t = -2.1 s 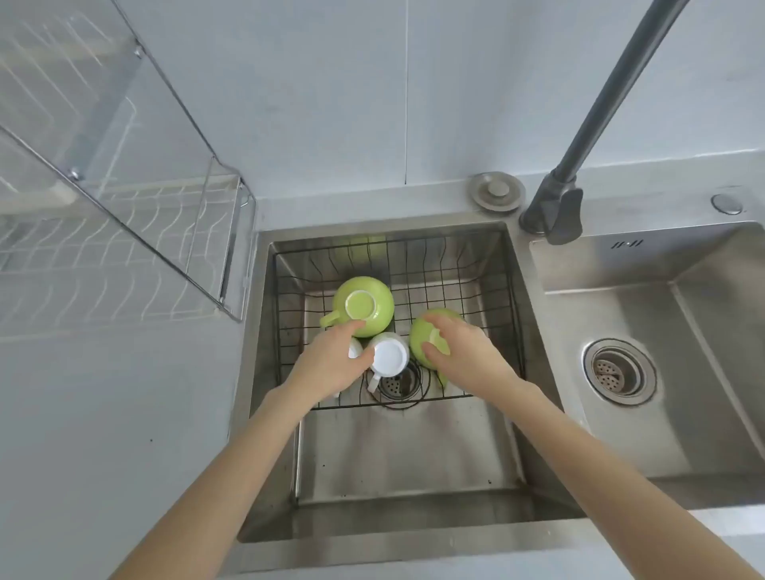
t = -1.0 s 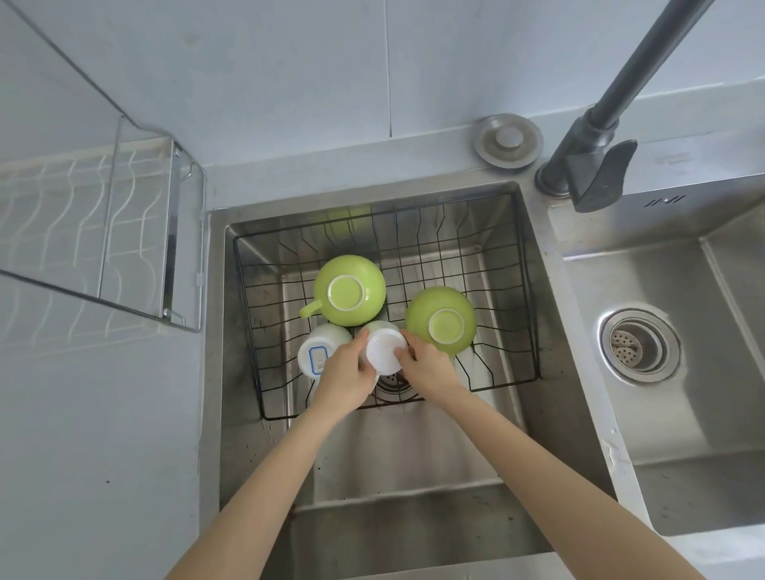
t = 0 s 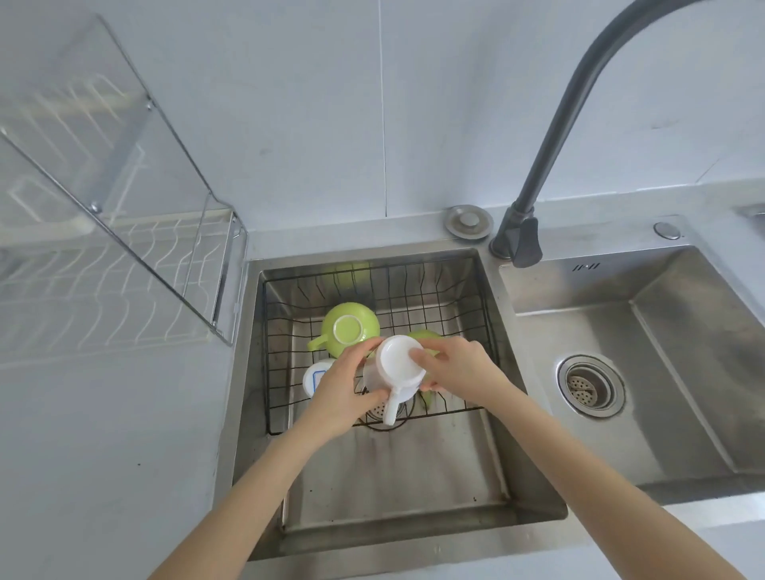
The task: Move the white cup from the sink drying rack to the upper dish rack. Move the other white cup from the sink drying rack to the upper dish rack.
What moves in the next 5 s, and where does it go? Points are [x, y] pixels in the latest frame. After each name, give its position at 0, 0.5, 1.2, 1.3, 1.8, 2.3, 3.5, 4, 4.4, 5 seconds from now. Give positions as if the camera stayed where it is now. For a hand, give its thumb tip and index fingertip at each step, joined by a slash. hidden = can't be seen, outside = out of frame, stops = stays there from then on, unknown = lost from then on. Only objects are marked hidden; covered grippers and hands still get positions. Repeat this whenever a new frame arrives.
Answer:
plain white cup: [396, 367] [354, 327] [76, 295] [1, 275] outside outside [44, 166] [59, 167] stops
left hand: [394, 388]/[387, 335] [363, 360]/[333, 297] [70, 341]/[5, 240] [0, 328]/outside outside outside outside outside [107, 159]/[83, 22] [282, 316]/[273, 248]
right hand: [413, 344]/[400, 341] [335, 363]/[359, 285] [8, 374]/[38, 215] outside outside outside outside/[17, 90] outside [221, 201]/[212, 72] [327, 313]/[322, 244]

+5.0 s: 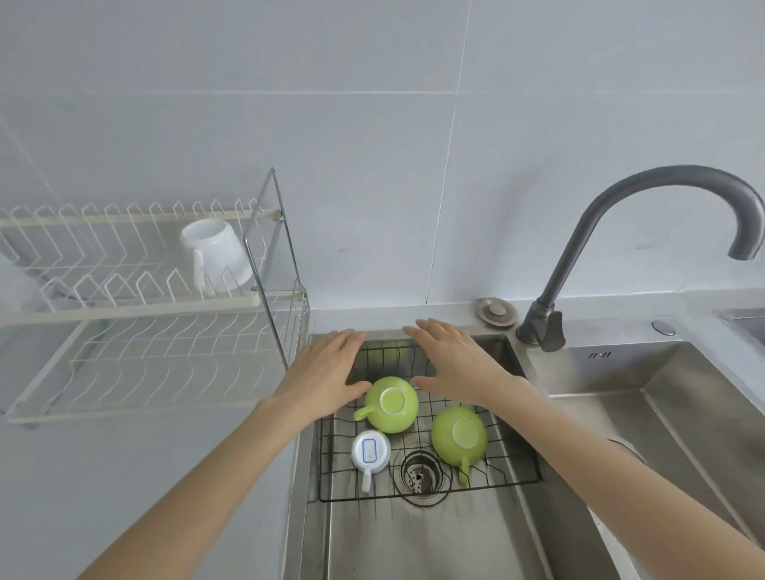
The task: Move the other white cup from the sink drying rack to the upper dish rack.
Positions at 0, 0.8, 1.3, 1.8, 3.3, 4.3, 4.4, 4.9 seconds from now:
white cup with blue label: [371, 452] [371, 451] [369, 455] [383, 442] [138, 299] [89, 229] [97, 239] [107, 255]
left hand: [374, 377]/[366, 324] [367, 453]/[366, 419] [360, 455]/[362, 422] [379, 449]/[380, 408] [115, 347]/[73, 253] [73, 237]/[83, 195] [81, 246]/[90, 206] [93, 264]/[107, 230]
right hand: [408, 378]/[403, 323] [393, 455]/[383, 422] [378, 456]/[378, 424] [391, 451]/[387, 410] [146, 328]/[142, 232] [76, 231]/[86, 183] [84, 241]/[94, 197] [91, 256]/[104, 215]

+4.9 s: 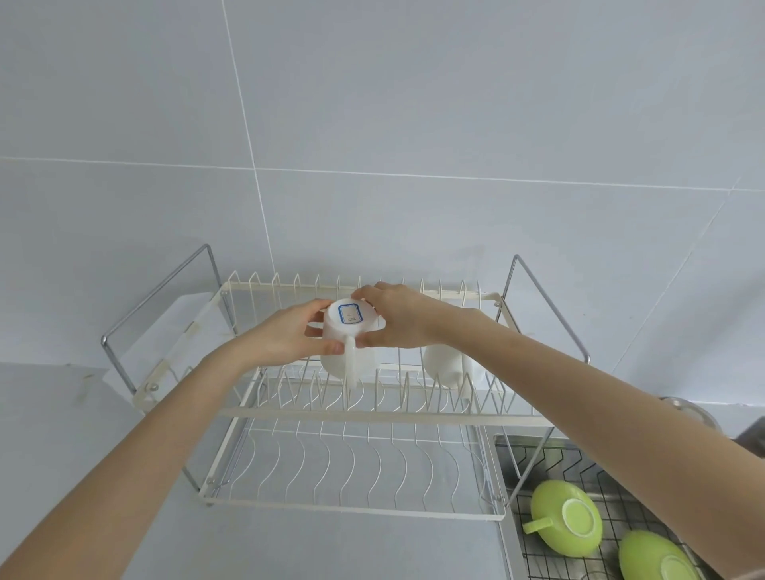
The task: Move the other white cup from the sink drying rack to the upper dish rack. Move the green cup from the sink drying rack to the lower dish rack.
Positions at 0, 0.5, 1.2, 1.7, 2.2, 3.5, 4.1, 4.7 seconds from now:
green cup: [655, 561] [655, 561] [655, 561] [655, 561] [655, 561] [656, 567] [668, 569] outside
left hand: [347, 347]/[348, 308] [340, 332]/[328, 285] [572, 371]/[535, 301] outside/[763, 351] outside [676, 575]/[628, 545] [681, 574]/[635, 546] [725, 569]/[694, 552]
right hand: [352, 340]/[350, 293] [376, 330]/[367, 276] [630, 425]/[602, 327] outside outside [680, 568]/[676, 545] [695, 569]/[687, 540] outside/[759, 531]

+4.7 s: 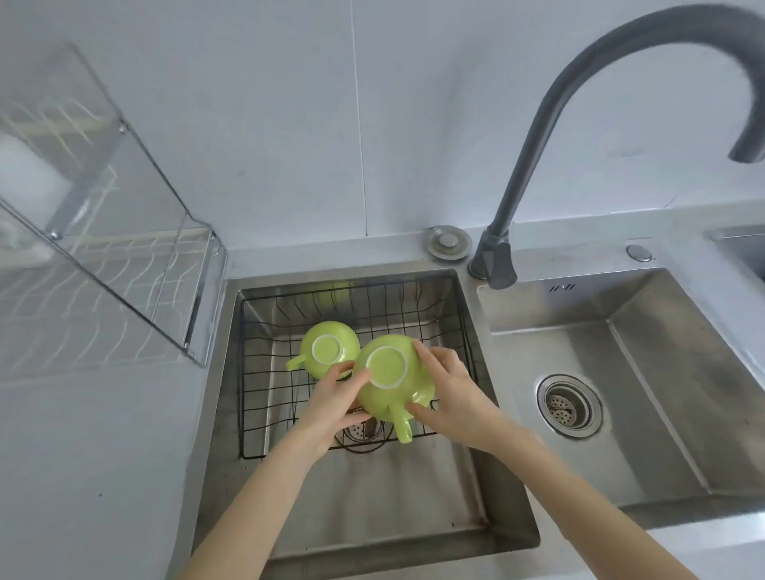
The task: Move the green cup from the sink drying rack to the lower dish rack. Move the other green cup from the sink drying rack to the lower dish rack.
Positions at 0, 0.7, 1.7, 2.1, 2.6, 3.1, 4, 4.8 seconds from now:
green cup: [393, 377] [366, 409] [77, 437] [8, 410] [78, 324] [120, 311] [130, 299] [142, 298]
left hand: [372, 368]/[365, 360] [339, 419]/[335, 376] outside/[45, 394] outside [53, 365]/[53, 292] [99, 350]/[103, 292] [112, 331]/[115, 282] [70, 413]/[78, 351]
right hand: [400, 402]/[410, 332] [359, 468]/[364, 354] [69, 490]/[84, 363] outside/[2, 346] [62, 362]/[79, 276] [110, 335]/[114, 276] [106, 323]/[129, 273] [108, 418]/[127, 353]

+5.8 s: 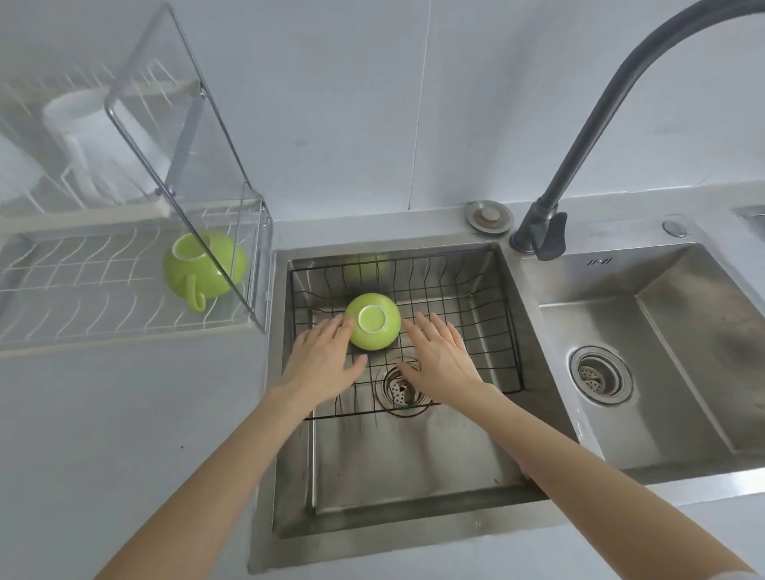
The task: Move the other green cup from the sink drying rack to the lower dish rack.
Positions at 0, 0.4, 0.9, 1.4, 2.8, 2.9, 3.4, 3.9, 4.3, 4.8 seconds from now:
green cup: [372, 322] [372, 322] [374, 320] [376, 317] [347, 357] [318, 363] [180, 383] [74, 355] [79, 306] [95, 285]
left hand: [368, 349]/[353, 306] [374, 323]/[361, 302] [375, 309]/[355, 290] [378, 306]/[363, 285] [337, 394]/[310, 330] [308, 404]/[283, 332] [160, 434]/[129, 352] [64, 407]/[32, 334] [68, 345]/[52, 297] [86, 322]/[71, 279]
right hand: [396, 357]/[403, 312] [393, 337]/[404, 312] [379, 321]/[399, 320] [386, 314]/[404, 310] [340, 395]/[366, 312] [312, 400]/[342, 316] [164, 426]/[195, 332] [58, 393]/[85, 303] [64, 332]/[94, 263] [77, 307]/[103, 245]

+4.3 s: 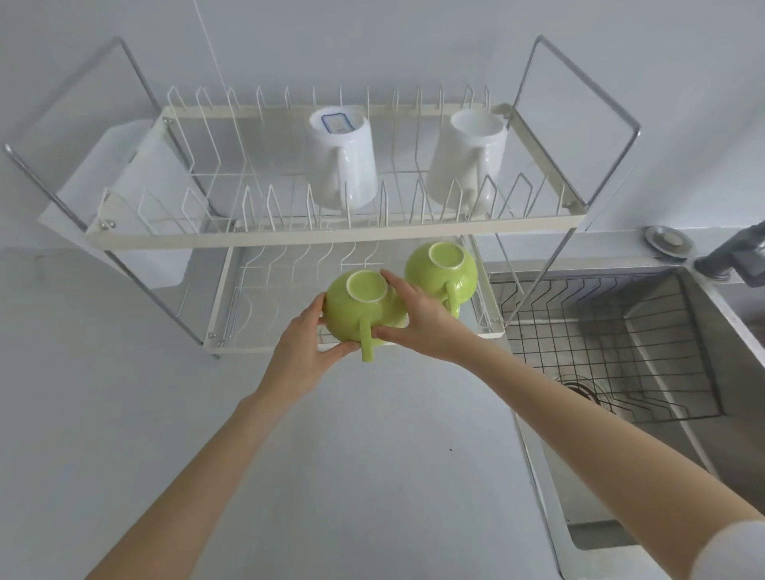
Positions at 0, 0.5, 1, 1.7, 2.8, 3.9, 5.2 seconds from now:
green cup: [441, 273] [441, 273] [434, 274] [441, 278] [446, 287] [464, 307] [464, 307]
green cup: [365, 306] [345, 284] [348, 285] [379, 277] [383, 288] [392, 318] [392, 318]
left hand: [364, 342]/[336, 295] [344, 321]/[317, 280] [340, 292]/[313, 251] [382, 293]/[356, 245] [384, 304]/[356, 255] [398, 317]/[372, 259] [385, 117]/[367, 36]
right hand: [371, 330]/[382, 266] [348, 306]/[362, 249] [413, 280]/[429, 240] [434, 290]/[462, 242] [439, 303]/[463, 252] [450, 323]/[462, 257] [520, 151]/[520, 67]

